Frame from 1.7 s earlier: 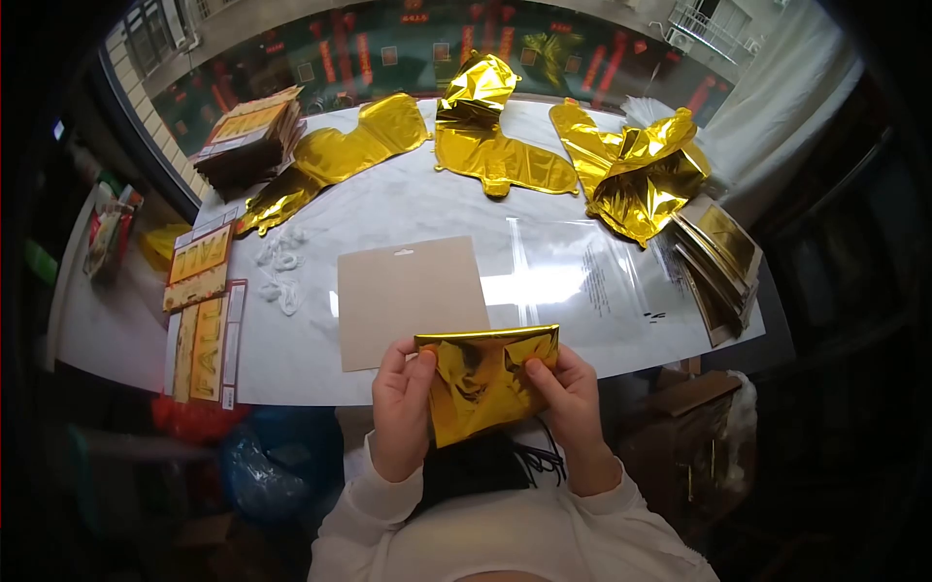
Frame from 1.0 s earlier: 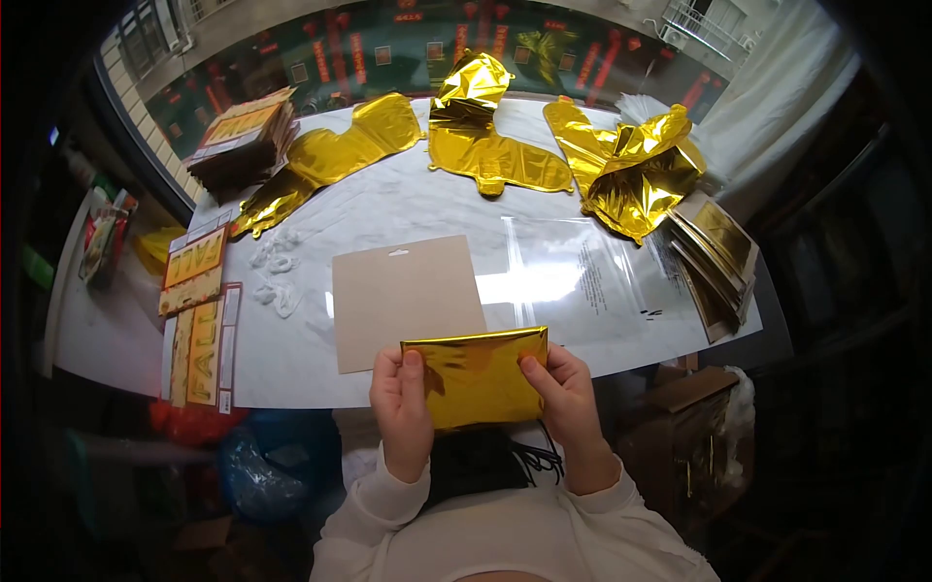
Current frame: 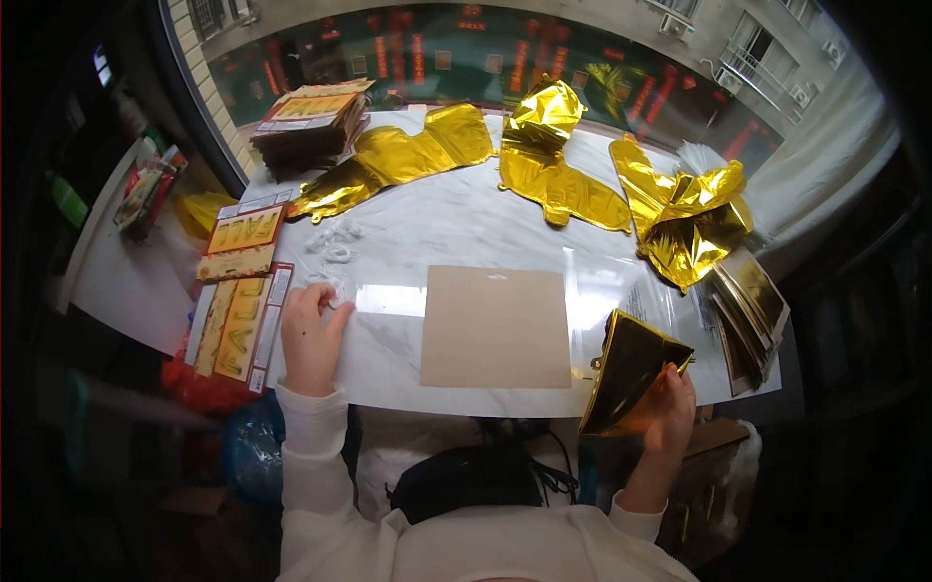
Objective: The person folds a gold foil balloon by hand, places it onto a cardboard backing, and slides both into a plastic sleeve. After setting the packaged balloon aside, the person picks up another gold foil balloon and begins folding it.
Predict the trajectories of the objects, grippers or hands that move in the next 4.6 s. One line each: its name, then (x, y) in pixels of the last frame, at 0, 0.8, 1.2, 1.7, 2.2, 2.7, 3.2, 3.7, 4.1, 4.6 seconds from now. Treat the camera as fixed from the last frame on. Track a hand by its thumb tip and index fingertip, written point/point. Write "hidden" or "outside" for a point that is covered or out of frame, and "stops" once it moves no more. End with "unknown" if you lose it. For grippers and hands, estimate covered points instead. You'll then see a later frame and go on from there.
folded gold foil balloon: (629, 375) (589, 384) (504, 338) (506, 337) (506, 328) (511, 328) (508, 332) (510, 338) (513, 337) (504, 337)
small white ribbon bundle: (323, 304) (501, 332) hidden hidden hidden hidden hidden hidden hidden hidden
left hand: (334, 307)/(329, 298) (489, 341)/(491, 331) (464, 322)/(455, 275) (500, 352)/(483, 294) (492, 343)/(483, 293) (505, 365)/(507, 291) (491, 345)/(483, 286) (498, 358)/(488, 294) stops
right hand: (672, 369)/(667, 355) (634, 365)/(625, 353) (538, 307)/(535, 315) (545, 288)/(543, 283) (538, 288)/(546, 274) (539, 286)/(544, 280) (540, 290)/(542, 286) (544, 293)/(545, 290) (543, 297)/(547, 283) (498, 332)/(511, 280)

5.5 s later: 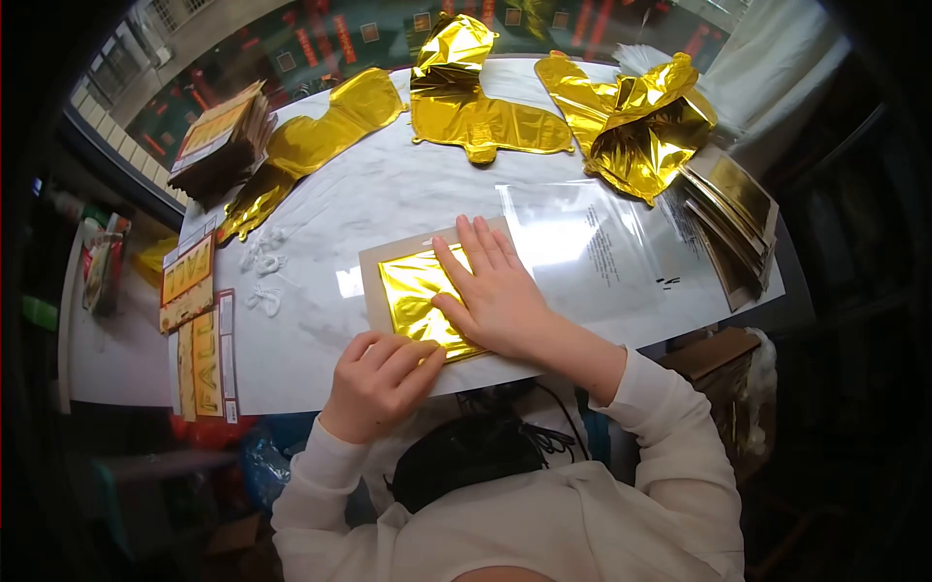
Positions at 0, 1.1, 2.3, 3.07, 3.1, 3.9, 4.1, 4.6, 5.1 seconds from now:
folded gold foil balloon: (437, 303) (443, 302) (441, 303) (439, 304) (439, 304) (448, 301) (441, 301) (435, 330) (433, 316)
brown cardboard backing: (443, 291) (443, 291) (443, 291) (443, 291) (443, 291) (441, 293) (439, 294) (437, 319) (433, 311)
left hand: (428, 369)/(436, 354) (412, 367)/(434, 347) (403, 371)/(409, 362) (412, 355)/(424, 331) (417, 351)/(428, 320) (435, 335)/(419, 275) (437, 336)/(419, 275) (452, 374)/(437, 323) (468, 369)/(433, 314)
right hand: (437, 298)/(440, 237) (437, 298)/(439, 237) (438, 297)/(440, 236) (436, 299)/(439, 237) (436, 299)/(439, 237) (475, 287)/(470, 221) (464, 328)/(461, 261) (457, 363)/(453, 297) (420, 274)/(411, 253)

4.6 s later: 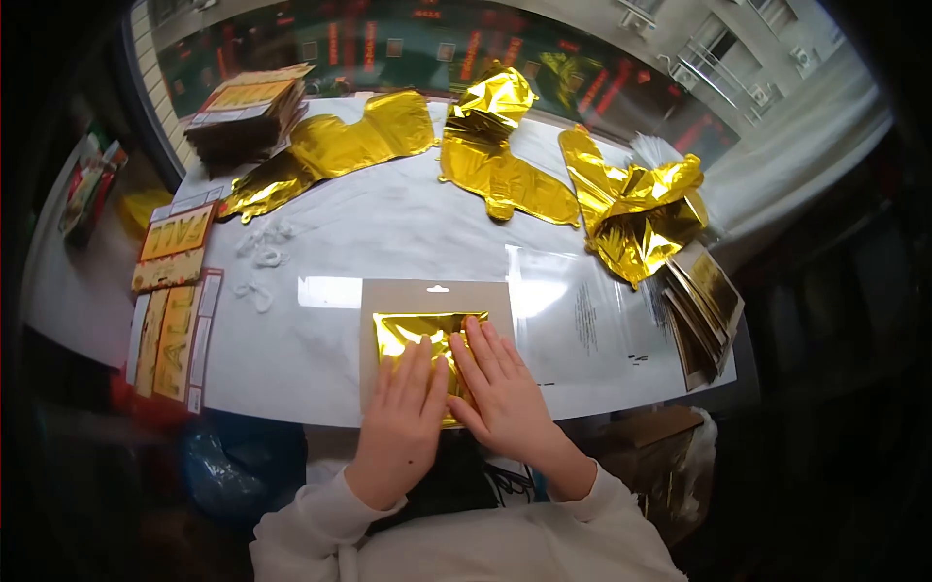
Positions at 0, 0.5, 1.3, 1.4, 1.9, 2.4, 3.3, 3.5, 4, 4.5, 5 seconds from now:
folded gold foil balloon: (433, 367) (435, 353) (437, 355) (438, 355) (437, 355) (436, 350) (432, 347) (430, 346) (435, 348) (432, 346) (428, 346)
brown cardboard backing: (435, 356) (435, 349) (429, 343) stops
left hand: (442, 411)/(439, 361) (456, 409)/(434, 352) (469, 419)/(443, 351) (469, 418)/(443, 352) (467, 417)/(442, 352) (467, 415)/(437, 349) (458, 402)/(422, 340) (453, 397)/(420, 335) (428, 355)/(407, 299) stops
right hand: (446, 401)/(455, 339) (433, 312)/(427, 290) (389, 311)/(382, 301) (386, 307)/(379, 304) (376, 305)/(377, 290) (454, 313)/(451, 302) (447, 301)/(440, 279) (448, 302)/(440, 281) (449, 301)/(443, 280) (420, 334)/(413, 273) (428, 361)/(438, 289)

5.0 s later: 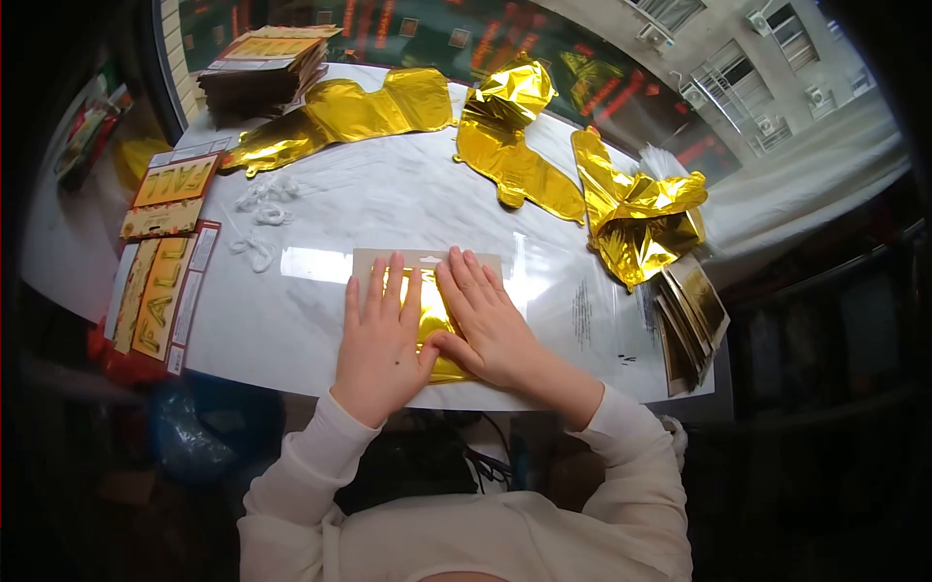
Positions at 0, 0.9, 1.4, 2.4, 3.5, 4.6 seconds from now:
folded gold foil balloon: (430, 323) (405, 369) (429, 424) (443, 451) (457, 431) (453, 427)
brown cardboard backing: (428, 317) (404, 361) (433, 417) (446, 443) (460, 425) (456, 424)
clear plastic sleeve: (569, 303) (569, 326) (502, 307) (495, 302) (489, 300) (481, 324)
left hand: (431, 335)/(415, 273) (390, 412)/(394, 353) (393, 442)/(423, 411) (409, 469)/(446, 439) (426, 460)/(465, 425) (431, 455)/(460, 420)
right hand: (429, 339)/(445, 267) (515, 367)/(527, 321) (515, 367)/(495, 337) (496, 375)/(488, 349) (502, 364)/(506, 356) (510, 399)/(503, 383)

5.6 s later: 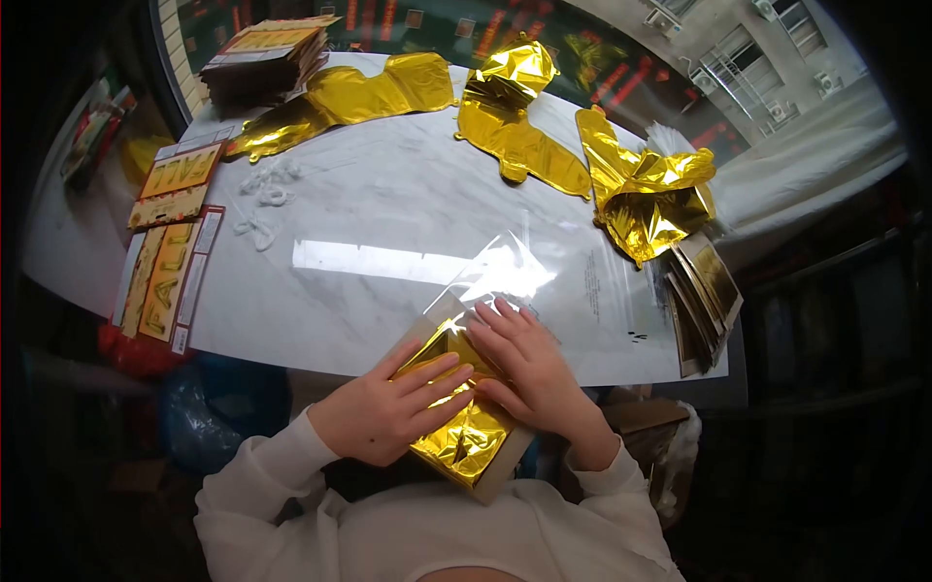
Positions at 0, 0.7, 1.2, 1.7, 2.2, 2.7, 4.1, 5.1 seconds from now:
folded gold foil balloon: (459, 404) (495, 364) (495, 366) (493, 359) (484, 358) (471, 371) (469, 367) (448, 404)
brown cardboard backing: (466, 400) (500, 361) (500, 359) (494, 354) (483, 350) (471, 365) (477, 361) (448, 392)
clear plastic sleeve: (491, 303) (509, 308) (510, 328) (499, 342) (489, 336) (487, 339) (482, 348) (447, 369)
left hand: (423, 428)/(464, 394) (477, 390)/(519, 343) (443, 442)/(444, 420) (451, 425)/(479, 401) (451, 415)/(465, 396) (472, 448)/(474, 415) (401, 405)/(417, 385) (379, 447)/(386, 431)
right hand: (487, 375)/(480, 330) (487, 430)/(467, 353) (480, 433)/(472, 351) (477, 436)/(479, 396) (528, 417)/(545, 385) (548, 396)/(527, 392) (515, 427)/(508, 410) (532, 442)/(524, 430)

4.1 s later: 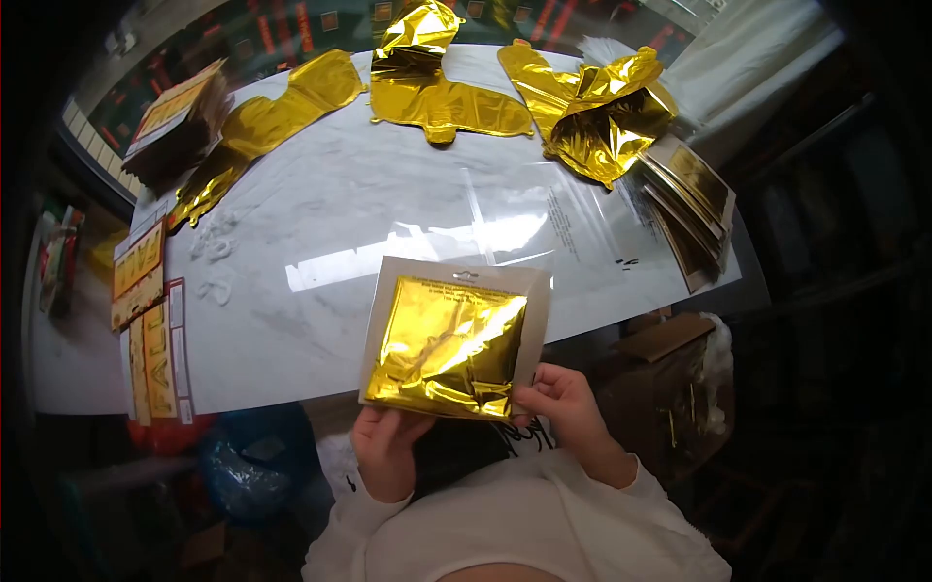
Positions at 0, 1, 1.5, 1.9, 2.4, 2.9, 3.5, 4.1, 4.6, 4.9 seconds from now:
folded gold foil balloon: (449, 349) (439, 392) (433, 375) (436, 377) (428, 366) (427, 365) (421, 360) (424, 364) (452, 400) (468, 420)
brown cardboard backing: (454, 340) (436, 381) (428, 363) (431, 357) (427, 348) (424, 348) (420, 347) (421, 351) (449, 388) (466, 407)
clear plastic sleeve: (456, 326) (428, 358) (423, 347) (429, 350) (425, 343) (422, 344) (419, 344) (419, 349) (449, 385) (466, 404)
left hand: (389, 408)/(402, 383) (384, 454)/(388, 435) (375, 433)/(379, 413) (374, 436)/(384, 431) (366, 430)/(361, 404) (386, 441)/(370, 417) (394, 432)/(375, 403) (394, 433)/(388, 417) (394, 457)/(393, 433) (411, 470)/(409, 445)
right hand: (515, 398)/(505, 380) (536, 409)/(525, 397) (522, 393)/(508, 394) (521, 389)/(515, 399) (517, 392)/(500, 397) (507, 412)/(499, 384) (494, 408)/(483, 395) (495, 407)/(478, 402) (489, 304)/(482, 298) (429, 328)/(435, 328)

